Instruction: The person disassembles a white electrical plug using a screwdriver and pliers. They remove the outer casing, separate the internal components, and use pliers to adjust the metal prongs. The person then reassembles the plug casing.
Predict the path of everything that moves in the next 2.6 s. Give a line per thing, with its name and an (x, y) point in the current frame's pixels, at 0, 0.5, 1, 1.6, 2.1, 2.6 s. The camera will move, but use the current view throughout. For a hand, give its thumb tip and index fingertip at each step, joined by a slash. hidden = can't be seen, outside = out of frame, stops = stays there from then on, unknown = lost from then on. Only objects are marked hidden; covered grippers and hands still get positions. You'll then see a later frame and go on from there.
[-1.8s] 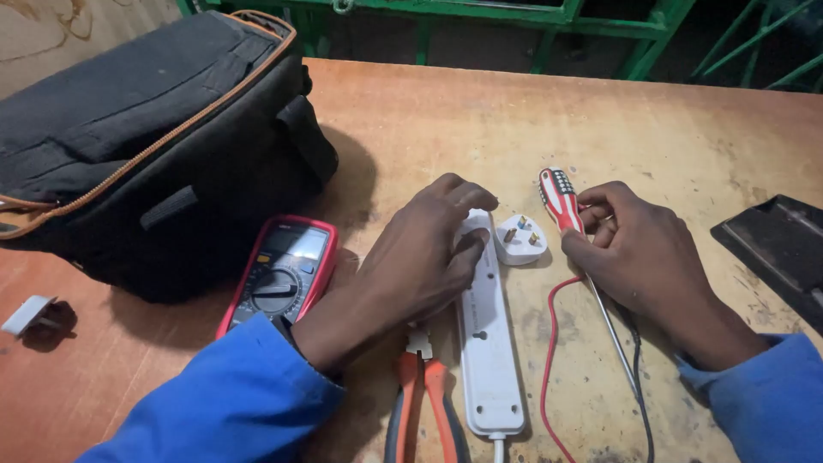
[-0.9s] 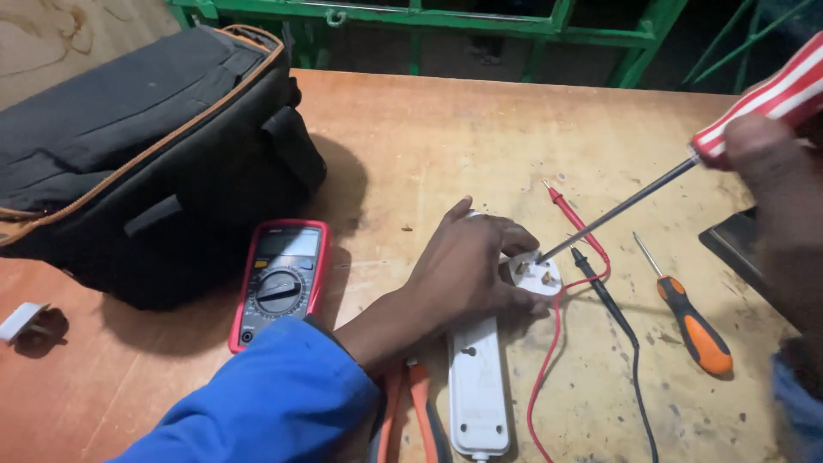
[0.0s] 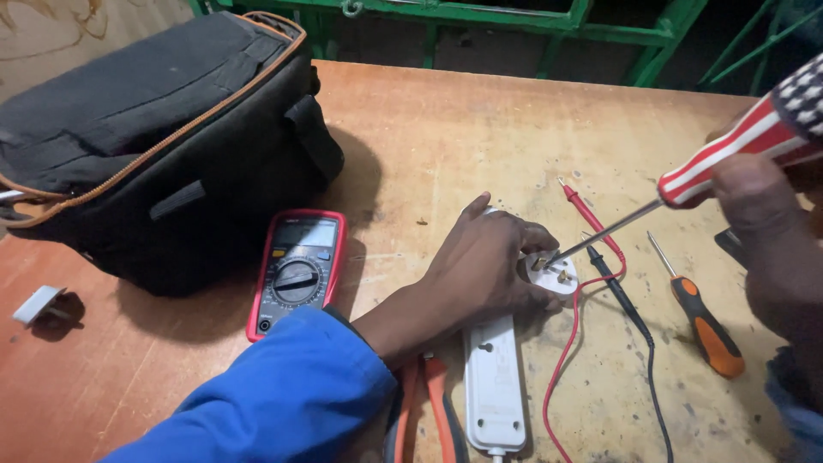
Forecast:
stars-and-stripes screwdriver: (682, 188) (662, 210) (667, 189) (673, 159) (662, 173) (664, 167)
right hand: (732, 184)/(730, 157) (685, 191)/(675, 207) unknown

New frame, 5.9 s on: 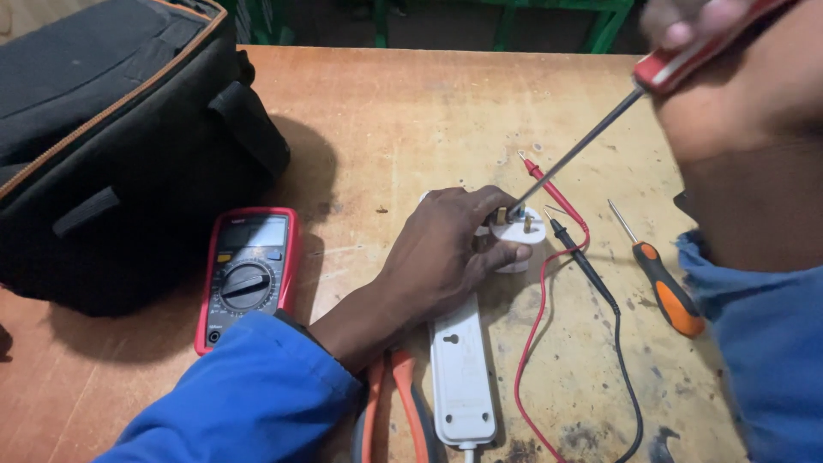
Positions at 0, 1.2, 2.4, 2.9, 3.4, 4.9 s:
stars-and-stripes screwdriver: (662, 71) (664, 25) (567, 189) stops
white plug base with copper fuse clip: (517, 226) (492, 171) (507, 206) (519, 232) (540, 208) (508, 220)
white plug cover: (514, 261) (558, 253) stops
left hand: (530, 253)/(515, 221) (484, 149)/(488, 186) (511, 166)/(483, 220) (529, 192)/(510, 244) (520, 194)/(519, 198) (473, 222)/(442, 177)
right hand: outside/(753, 8) outside (537, 271)/(542, 241) (513, 274)/(523, 191) (532, 241)/(547, 183) (511, 241)/(525, 186)

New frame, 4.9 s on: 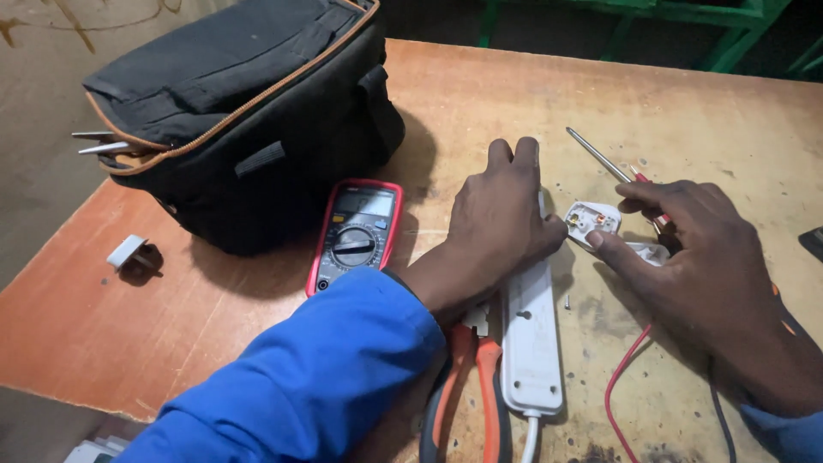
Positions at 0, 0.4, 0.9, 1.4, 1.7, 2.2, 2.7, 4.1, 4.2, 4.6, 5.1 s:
white plug base with copper fuse clip: (593, 223) (595, 231) (670, 246) stops
white power strip with cable: (530, 302) (530, 302) (530, 302) (530, 302) (558, 280) (560, 241) (593, 205) (634, 169) (634, 168) (659, 158) (688, 169)
left hand: (555, 219)/(531, 171) (564, 215)/(527, 171) (576, 460)/(530, 396) outside/(506, 450) outside/(522, 447) outside (544, 337)/(550, 410) (488, 217)/(539, 291) (476, 212)/(527, 280) unknown
right hand: (594, 243)/(618, 191) (574, 274)/(581, 238) (563, 366)/(564, 364) outside (542, 424)/(567, 417) (554, 366)/(531, 334) outside/(504, 451) outside outside (688, 327)/(659, 417) outside

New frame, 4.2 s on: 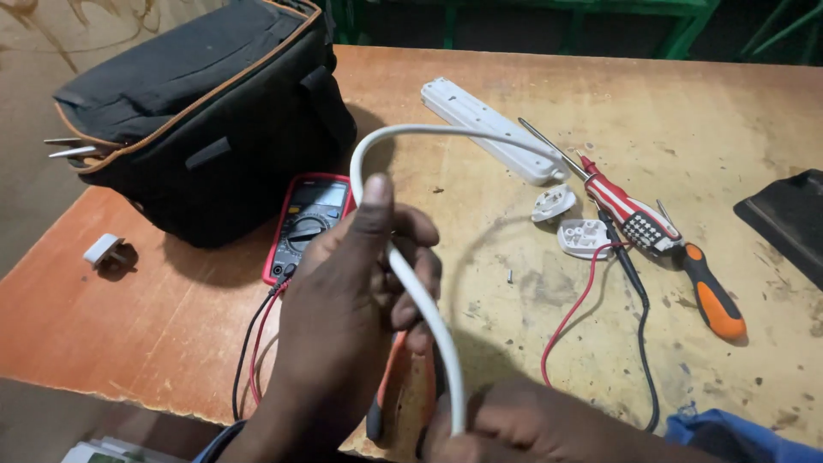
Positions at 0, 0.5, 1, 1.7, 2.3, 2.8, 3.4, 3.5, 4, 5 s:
white power strip with cable: (492, 131) (497, 119) (491, 119) (500, 119) (495, 116) (494, 121) (491, 113) (486, 114) (469, 121) (474, 120)
right hand: (478, 410)/(468, 430) (558, 269)/(540, 351) (444, 462)/outside (668, 161)/(689, 242) (476, 408)/(449, 407) (624, 188)/(594, 289) (452, 385)/(431, 388) (451, 398)/(428, 390) (463, 205)/(467, 237) (451, 213)/(512, 249)

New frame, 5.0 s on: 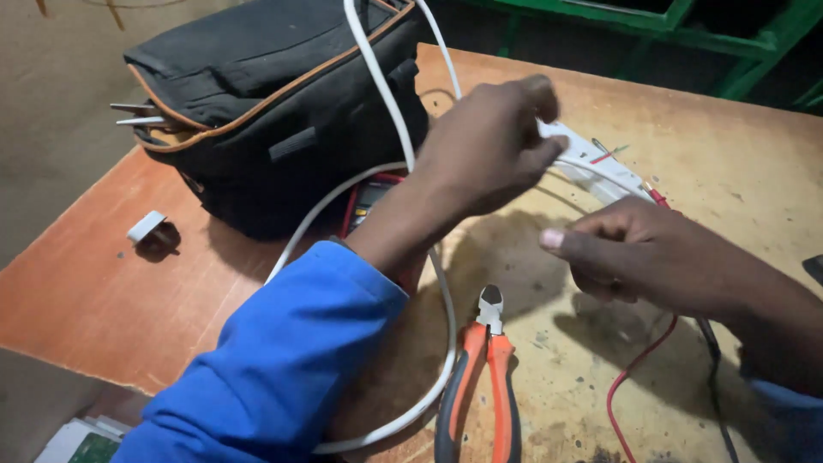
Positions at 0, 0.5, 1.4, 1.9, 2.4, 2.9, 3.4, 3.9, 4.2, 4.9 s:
white plug base with brass terminals: (149, 228) (149, 228) (255, 249) (601, 265) (623, 270) (620, 265) (654, 264) (647, 264) (633, 262) (659, 292)
left hand: (562, 140)/(543, 122) (389, 144)/(390, 148) (300, 274)/(272, 198) (602, 300)/(629, 227) (657, 279)/(664, 255) (625, 226)/(624, 303) (637, 248)/(685, 241) (635, 238)/(637, 291) (631, 231)/(645, 290) (630, 219)/(611, 302)
right hand: (539, 240)/(603, 287) (412, 282)/(394, 246) (407, 308)/(375, 279) (610, 298)/(588, 261) (648, 310)/(630, 306) (662, 293)/(637, 313) (690, 309)/(662, 336) (691, 300)/(651, 316) (662, 304)/(657, 283) (636, 312)/(617, 308)

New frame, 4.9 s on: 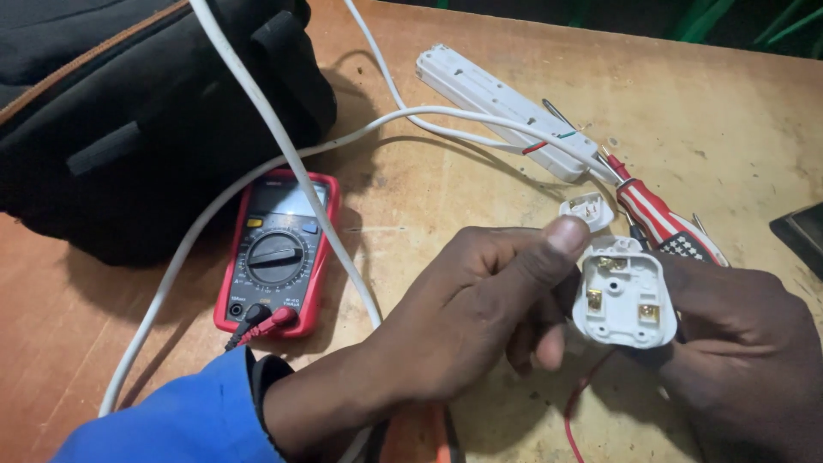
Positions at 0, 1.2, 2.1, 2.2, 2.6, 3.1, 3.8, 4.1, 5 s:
white plug base with copper fuse clip: (586, 211) (586, 211) (586, 211) (586, 211) (586, 221) (614, 242) (642, 265) (650, 271) (631, 270)
white plug base with brass terminals: (624, 297) (614, 294) (545, 232) (542, 240) (551, 263) (550, 262) (573, 274) (576, 276) (513, 241)
left hand: (582, 226)/(565, 331) (627, 369)/(623, 233) (569, 276)/(552, 205) (558, 285)/(554, 213) (562, 307)/(558, 237) (556, 311)/(560, 228) (595, 323)/(591, 240) (578, 325)/(603, 239) (513, 282)/(525, 212)
right hand: (598, 320)/(577, 314) (610, 326)/(598, 329) (623, 242)/(634, 194) (598, 252)/(619, 188) (583, 249)/(584, 205) (595, 285)/(632, 225) (612, 317)/(648, 208) (614, 319)/(658, 215) (603, 319)/(657, 222)

